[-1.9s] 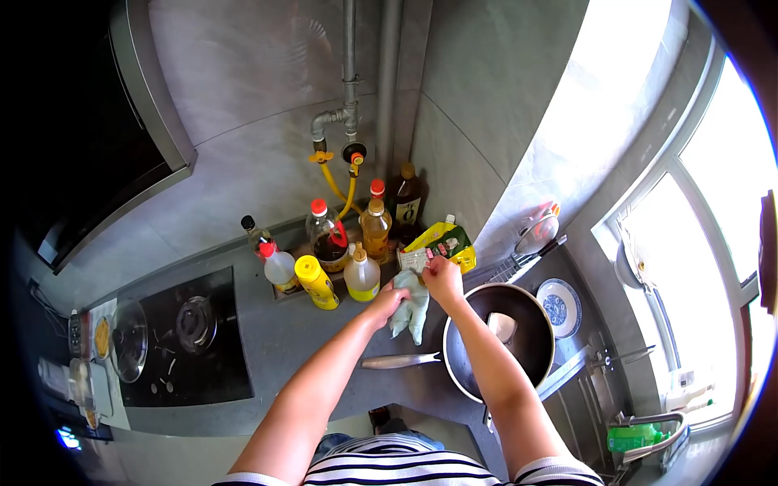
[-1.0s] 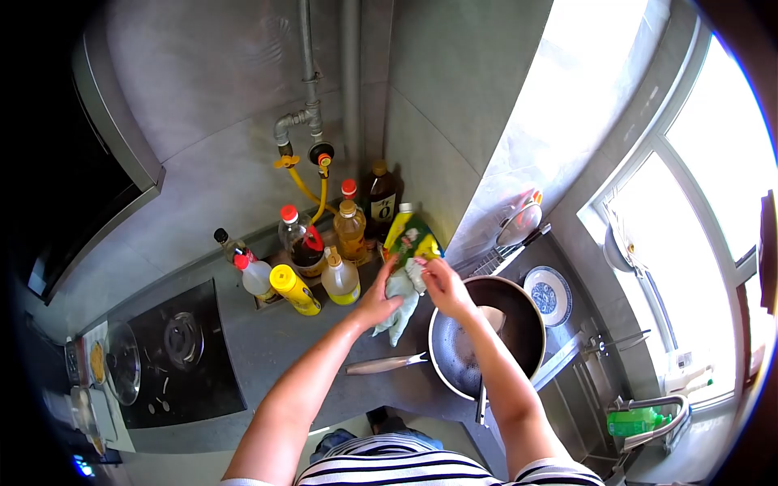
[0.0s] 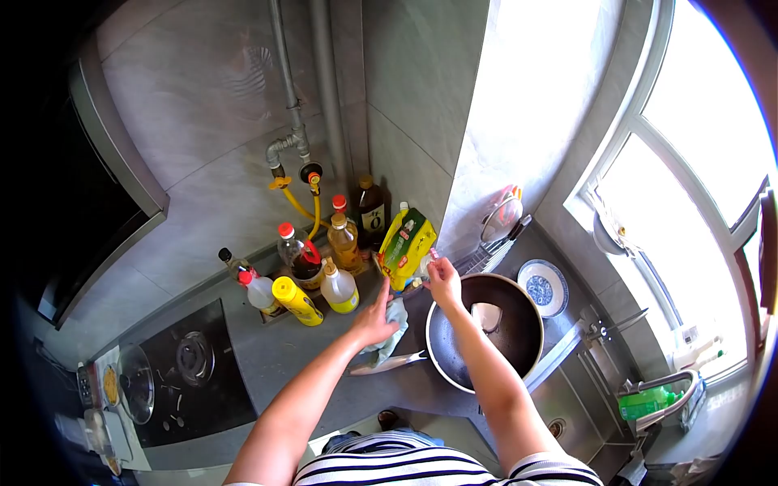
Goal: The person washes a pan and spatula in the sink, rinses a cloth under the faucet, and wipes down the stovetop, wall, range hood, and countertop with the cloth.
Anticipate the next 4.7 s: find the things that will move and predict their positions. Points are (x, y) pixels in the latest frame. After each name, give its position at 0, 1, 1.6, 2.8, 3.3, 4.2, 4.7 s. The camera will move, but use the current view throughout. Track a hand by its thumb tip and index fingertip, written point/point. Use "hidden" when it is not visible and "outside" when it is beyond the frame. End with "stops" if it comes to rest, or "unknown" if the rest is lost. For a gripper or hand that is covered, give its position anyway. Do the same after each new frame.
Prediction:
light blue cloth: (390, 330) (391, 324) (269, 379) (225, 406) stops
glass pan lid with black handle: (136, 384) (136, 384) (136, 384) (136, 384) (134, 385) (338, 422) (484, 378)
left hand: (395, 325)/(382, 277) (390, 309)/(384, 288) (245, 384)/(254, 376) (160, 427)/(156, 422) (124, 414)/(119, 407) (314, 473)/(318, 460) (457, 426)/(473, 405)
right hand: (428, 265)/(428, 269) (414, 304)/(420, 297) (261, 391)/(252, 356) (165, 415)/(158, 406) (126, 397)/(123, 377) (322, 473)/(349, 447) (478, 407)/(512, 383)

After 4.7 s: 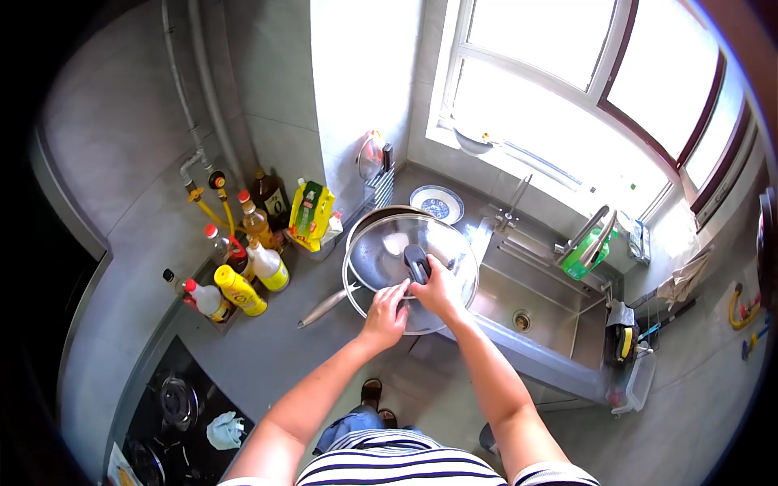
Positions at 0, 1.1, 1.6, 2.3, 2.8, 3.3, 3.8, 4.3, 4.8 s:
glass pan lid with black handle: (411, 272) (398, 250) stops
thin pale food scraps: (170, 448) (170, 448) (170, 448) (170, 448) (164, 447) (158, 446) (158, 448) (158, 447) (141, 427)
thin pale food scraps: hidden hidden hidden (161, 455) (165, 457) (163, 461) (161, 465) (167, 463) (150, 434)
left hand: (406, 308)/(406, 281) (384, 301)/(381, 279) (275, 417)/(256, 403) (182, 479)/(181, 474) (165, 458)/(163, 459) (166, 463)/(166, 462) (165, 468)/(163, 467) (168, 467)/(166, 465) (167, 462)/(167, 460)
right hand: (412, 284)/(430, 256) (391, 273)/(391, 246) (267, 405)/(247, 389) (182, 459)/(181, 458) (180, 451)/(178, 445) (163, 446)/(164, 444) (161, 446)/(161, 444) (162, 448)/(161, 444) (144, 426)/(143, 424)

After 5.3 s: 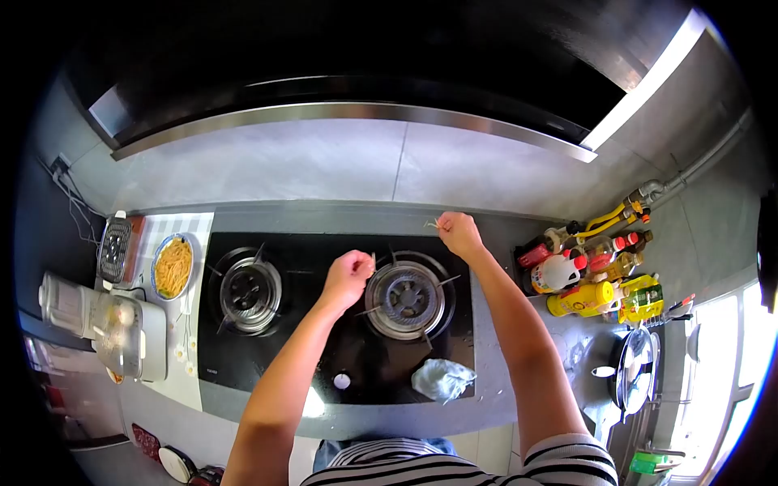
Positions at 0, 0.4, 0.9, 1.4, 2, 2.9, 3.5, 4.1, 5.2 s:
thin pale food scraps: (433, 225) (423, 220) (499, 274) (524, 385) (532, 321) (511, 393) (500, 402) (507, 427) (516, 457)
thin pale food scraps: (373, 259) (418, 241) (467, 275) (500, 377) (497, 376) hidden hidden hidden hidden
left hand: (370, 262)/(371, 266) (414, 241)/(415, 244) (466, 275)/(466, 279) (500, 376)/(498, 379) (496, 377)/(495, 379) (495, 395)/(495, 393) (488, 397)/(483, 398) (481, 399)/(473, 398) (489, 421)/(489, 418)
right hand: (441, 228)/(439, 226) (429, 222)/(427, 222) (500, 278)/(502, 280) (521, 385)/(519, 389) (533, 324)/(533, 319) (512, 398)/(512, 394) (499, 404)/(501, 401) (505, 428)/(503, 430) (512, 459)/(510, 459)

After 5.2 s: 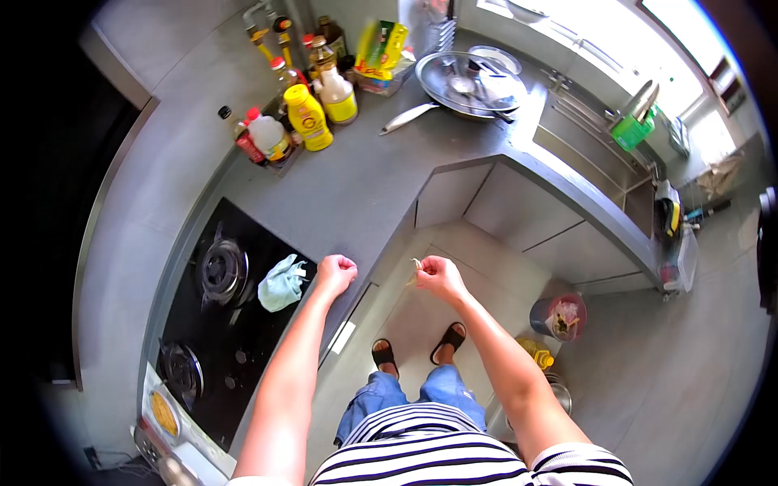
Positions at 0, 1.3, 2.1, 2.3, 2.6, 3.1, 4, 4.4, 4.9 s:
light blue cloth: (282, 283) (282, 283) (282, 283) (282, 283) (282, 283) (259, 238) (270, 267) (265, 259) (287, 264)
thin pale food scraps: (416, 267) (617, 325) hidden hidden hidden hidden hidden hidden hidden
left hand: (355, 269)/(355, 266) (606, 320)/(606, 317) (527, 260)/(515, 250) (394, 286)/(382, 274) (297, 344)/(292, 333) (273, 335)/(269, 321) (243, 327)/(244, 322) (248, 339)/(250, 333) (250, 343)/(253, 336)
right hand: (417, 272)/(420, 274) (619, 328)/(620, 329) (549, 276)/(552, 249) (438, 289)/(429, 254) (284, 325)/(261, 304) (259, 252)/(246, 243) (275, 277)/(256, 275) (266, 278)/(251, 267) (285, 286)/(270, 271)

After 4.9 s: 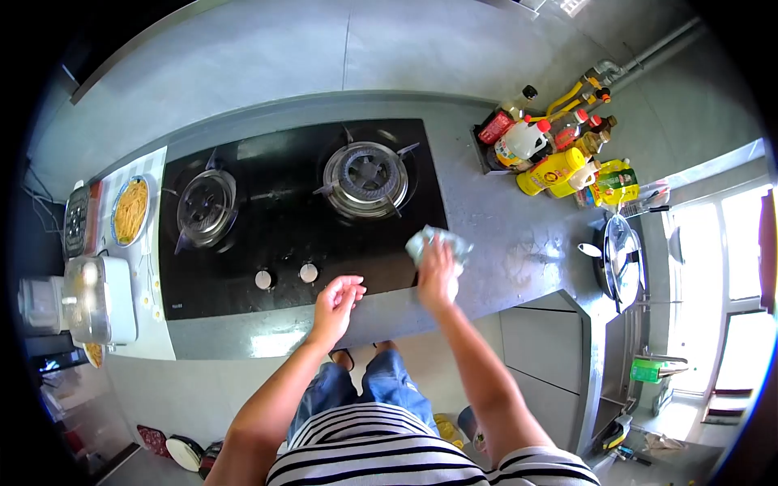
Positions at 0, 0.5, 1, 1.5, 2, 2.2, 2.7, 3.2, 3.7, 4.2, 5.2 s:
light blue cloth: (436, 247) (423, 259) (437, 207) (415, 137) (358, 129) (322, 132) (276, 191) (265, 148) (269, 142) (308, 137) (343, 255)
left hand: (356, 286)/(361, 281) (369, 274)/(375, 270) (415, 213)/(417, 211) (368, 189)/(370, 185) (308, 198)/(312, 193) (270, 208)/(275, 204) (229, 227)/(237, 221) (216, 234)/(225, 228) (218, 234)/(225, 227) (223, 237)/(233, 233) (269, 264)/(277, 259)
right hand: (424, 265)/(426, 241) (411, 278)/(411, 251) (439, 224)/(429, 203) (416, 140)/(407, 122) (353, 129)/(348, 118) (317, 134)/(309, 125) (279, 193)/(264, 188) (262, 141)/(256, 131) (265, 144)/(258, 134) (291, 140)/(296, 129) (350, 267)/(327, 245)

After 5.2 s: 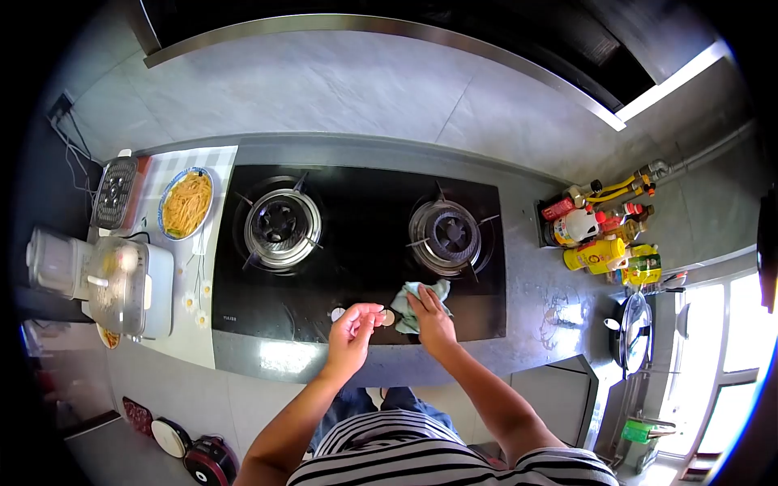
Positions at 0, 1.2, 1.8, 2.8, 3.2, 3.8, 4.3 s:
light blue cloth: (418, 305) (431, 287) (386, 277) (297, 304) (297, 306) (352, 303) (341, 312)
left hand: (374, 314)/(379, 309) (410, 350)/(413, 342) (376, 349)/(380, 341) (310, 340)/(314, 333) (286, 348)/(290, 340) (299, 370)/(303, 362) (304, 379)/(307, 369)
right hand: (426, 319)/(410, 296) (419, 310)/(415, 287) (389, 296)/(370, 280) (315, 320)/(295, 316) (311, 324)/(293, 318) (354, 301)/(347, 284) (337, 324)/(331, 302)

